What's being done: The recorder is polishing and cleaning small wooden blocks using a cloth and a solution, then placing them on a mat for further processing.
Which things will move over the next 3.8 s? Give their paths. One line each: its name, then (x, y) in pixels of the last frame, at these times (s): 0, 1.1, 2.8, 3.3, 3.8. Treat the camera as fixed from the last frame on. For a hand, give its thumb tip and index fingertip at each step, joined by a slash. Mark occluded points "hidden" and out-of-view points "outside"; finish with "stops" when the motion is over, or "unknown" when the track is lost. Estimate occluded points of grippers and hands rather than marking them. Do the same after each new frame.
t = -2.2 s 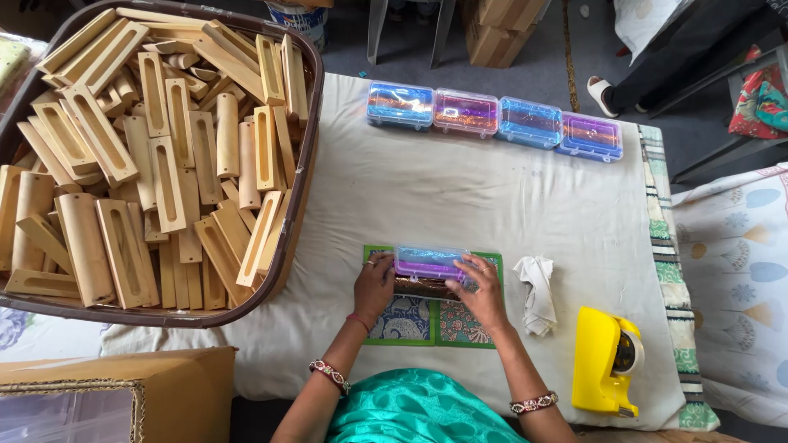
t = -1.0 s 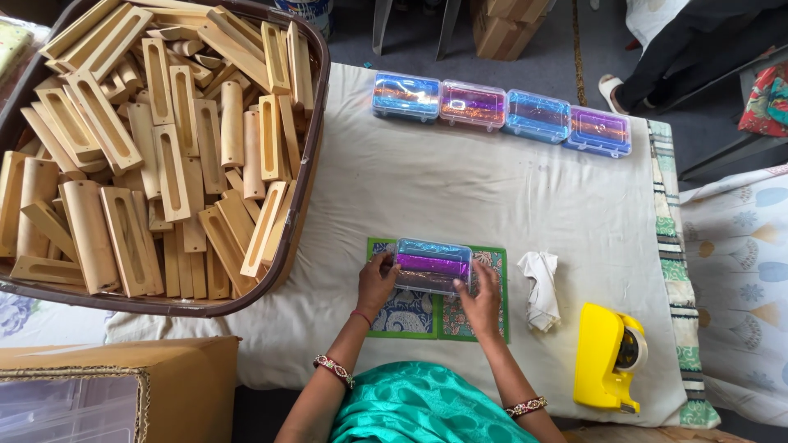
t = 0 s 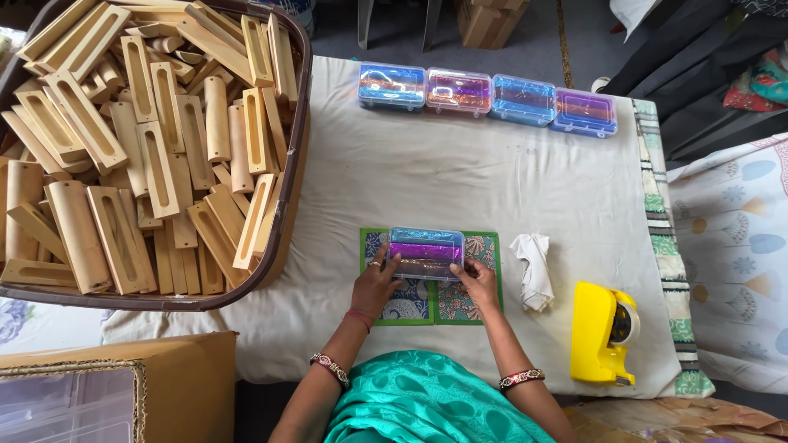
clear plastic box with foil-wrapped items: (426, 255) (434, 253) (613, 146) (736, 125) (736, 125)
right hand: (452, 267)/(455, 263) (465, 273)/(465, 266) (642, 156)/(641, 154) (631, 152)/(636, 158) (582, 222)/(600, 217)

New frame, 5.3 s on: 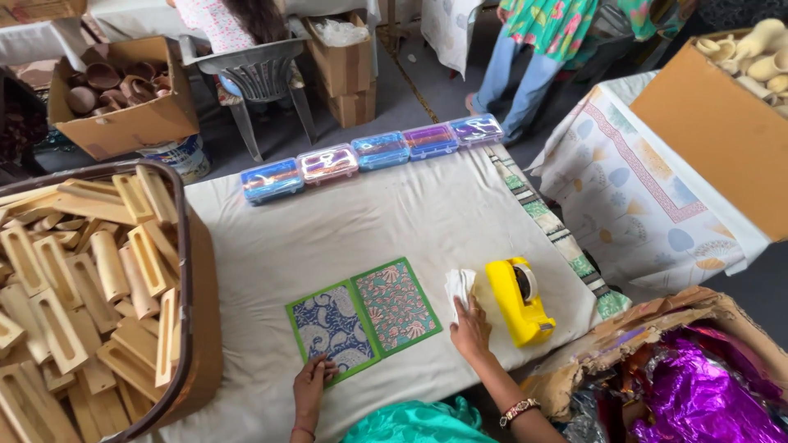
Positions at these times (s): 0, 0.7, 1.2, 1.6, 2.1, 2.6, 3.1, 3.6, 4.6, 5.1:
white cloth: (459, 290) (401, 278) (438, 277) (421, 273) (422, 275) (423, 274) (419, 274) (415, 274) (291, 306) (289, 340)
slotted wooden block: (150, 258) (150, 258) (150, 258) (150, 258) (111, 266) (34, 235) (34, 270) (365, 253) (347, 309) (349, 290)
slotted wooden block: (133, 199) (133, 199) (133, 199) (133, 199) (133, 199) (24, 229) (6, 251) (373, 265) stops
left hand: (320, 362)/(326, 355) (241, 377)/(246, 372) (205, 392)/(210, 379) (3, 390)/(3, 385) (95, 305)/(35, 300) (26, 251)/outside (28, 281)/(14, 273) (350, 276)/(341, 266) (289, 336)/(320, 335) (282, 337)/(317, 332)
right hand: (452, 325)/(457, 297) (503, 297)/(500, 297) (427, 284)/(440, 258) (423, 287)/(421, 266) (429, 289)/(427, 267) (434, 291)/(431, 270) (430, 296)/(429, 272) (422, 292)/(420, 269) (320, 310)/(296, 302) (319, 338)/(293, 331)

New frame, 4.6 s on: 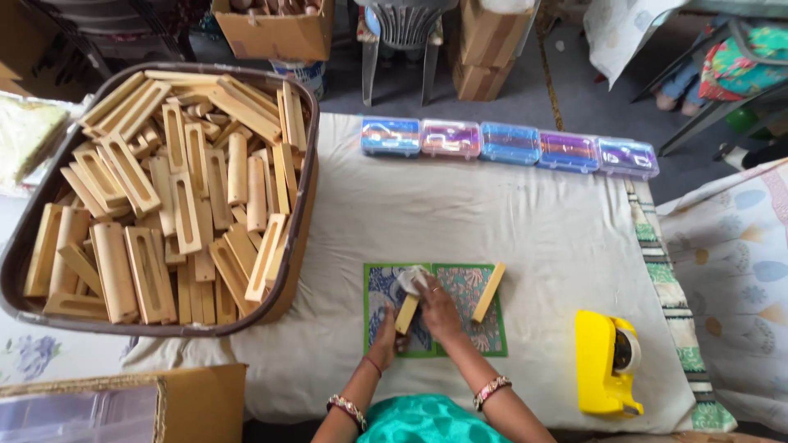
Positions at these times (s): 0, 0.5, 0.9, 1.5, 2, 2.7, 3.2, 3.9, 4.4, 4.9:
white cloth: (414, 279) (401, 306) (392, 297) (397, 285) (406, 256) (414, 268) (412, 287) (401, 324) (387, 277) (388, 272)
slotted wooden block: (408, 310) (412, 292) (408, 295) (403, 296) (399, 299) (395, 294) (397, 296) (398, 285) (388, 301) (390, 300)
left hand: (385, 302)/(408, 317) (379, 299)/(407, 313) (378, 299)/(404, 313) (394, 302)/(399, 317) (387, 303)/(402, 319) (385, 298)/(403, 318) (385, 302)/(398, 321) (383, 298)/(398, 313) stops
right hand: (428, 297)/(413, 278) (416, 320)/(401, 300) (410, 312)/(398, 295) (410, 299)/(403, 283) (417, 274)/(404, 260) (416, 271)/(407, 256) (407, 294)/(403, 283) (408, 326)/(399, 311) (395, 297)/(388, 276) (400, 289)/(393, 274)

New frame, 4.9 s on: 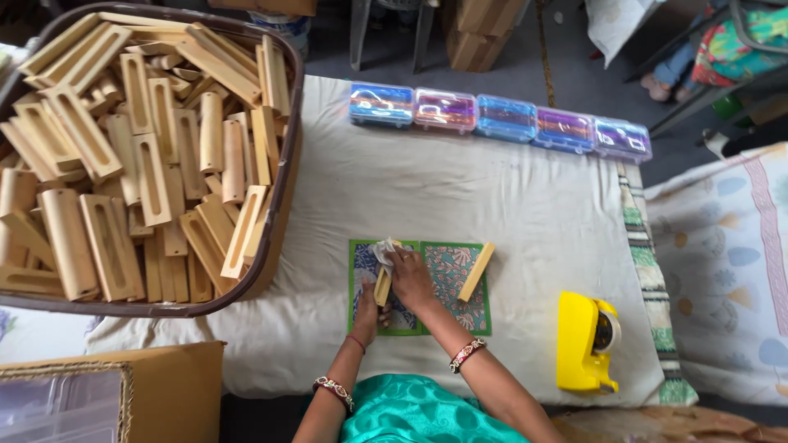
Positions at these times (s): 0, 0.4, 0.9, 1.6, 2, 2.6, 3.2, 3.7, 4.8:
white cloth: (384, 252) (384, 286) (390, 302) (374, 289) (384, 251) (371, 287) (369, 294) (408, 261) (415, 258)
slotted wooden block: (384, 281) (392, 265) (395, 266) (390, 266) (384, 283) (389, 269) (386, 268) (391, 283) (400, 289)
left hand: (365, 278)/(386, 295) (362, 280)/(386, 289) (361, 279)/(377, 283) (369, 284)/(385, 296) (372, 283)/(385, 301) (367, 288)/(385, 293) (355, 285)/(374, 283) (380, 284)/(388, 302) (391, 283)/(407, 302)
right hand: (395, 270)/(388, 254) (393, 296)/(387, 285) (397, 312)/(388, 295) (385, 307)/(371, 287) (390, 267)/(379, 251) (377, 309)/(367, 290) (374, 313)/(366, 291) (401, 252)/(397, 242) (414, 250)/(410, 236)

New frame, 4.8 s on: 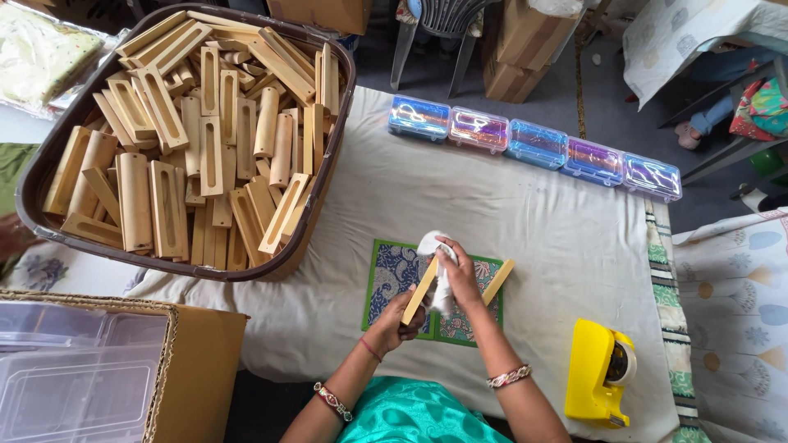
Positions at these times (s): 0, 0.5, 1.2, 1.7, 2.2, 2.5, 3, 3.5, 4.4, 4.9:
white cloth: (437, 262) (416, 262) (440, 260) (428, 308) (431, 313) (420, 265) (394, 307) (445, 240) (433, 308) (439, 284)
slotted wooden block: (420, 290) (411, 288) (412, 276) (408, 271) (405, 271) (418, 284) (398, 266) (425, 290) (396, 274) (421, 302)
left hand: (411, 284)/(425, 304) (399, 273)/(421, 287) (395, 272)/(416, 274) (388, 268)/(410, 279) (399, 267)/(411, 275) (409, 278)/(422, 285) (387, 271)/(402, 276) (425, 284)/(437, 286) (389, 262)/(401, 270) (419, 281)/(430, 304)
right hand: (437, 254)/(434, 241) (417, 284)/(415, 259) (444, 265)/(437, 246) (425, 301)/(411, 292) (434, 311)/(426, 292) (421, 285)/(416, 263) (397, 328)/(388, 308) (448, 241)/(446, 231) (433, 300)/(433, 279) (438, 247)/(428, 255)

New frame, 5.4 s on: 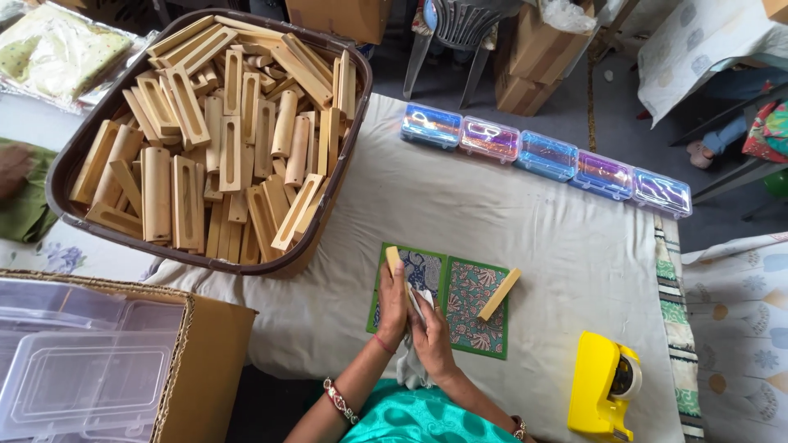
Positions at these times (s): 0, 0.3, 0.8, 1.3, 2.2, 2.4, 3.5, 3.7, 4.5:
white cloth: (416, 322) (429, 337) (420, 327) (423, 326) (469, 326) (441, 344) (417, 307) (453, 298) (438, 276)
slotted wooden block: (401, 281) (392, 276) (400, 288) (405, 293) (363, 258) stops
slotted wooden block: (499, 294) (499, 294) (499, 294) (499, 294) (476, 280) (428, 293) (428, 284) (425, 289) (422, 300)
left hand: (391, 262)/(400, 259) (381, 250)/(396, 263) (400, 259)/(412, 276) (405, 267)/(415, 283) (438, 303)/(443, 313) (420, 299)/(433, 305) (404, 289)/(420, 300) (425, 305)/(423, 307) (408, 303)/(420, 305)
right hand: (412, 312)/(413, 291) (419, 327)/(419, 311) (412, 333)/(408, 317) (416, 325)/(416, 311) (472, 293)/(482, 289) (436, 308)/(443, 297) (416, 316)/(416, 294) (454, 291)/(454, 277) (441, 279)/(436, 265)

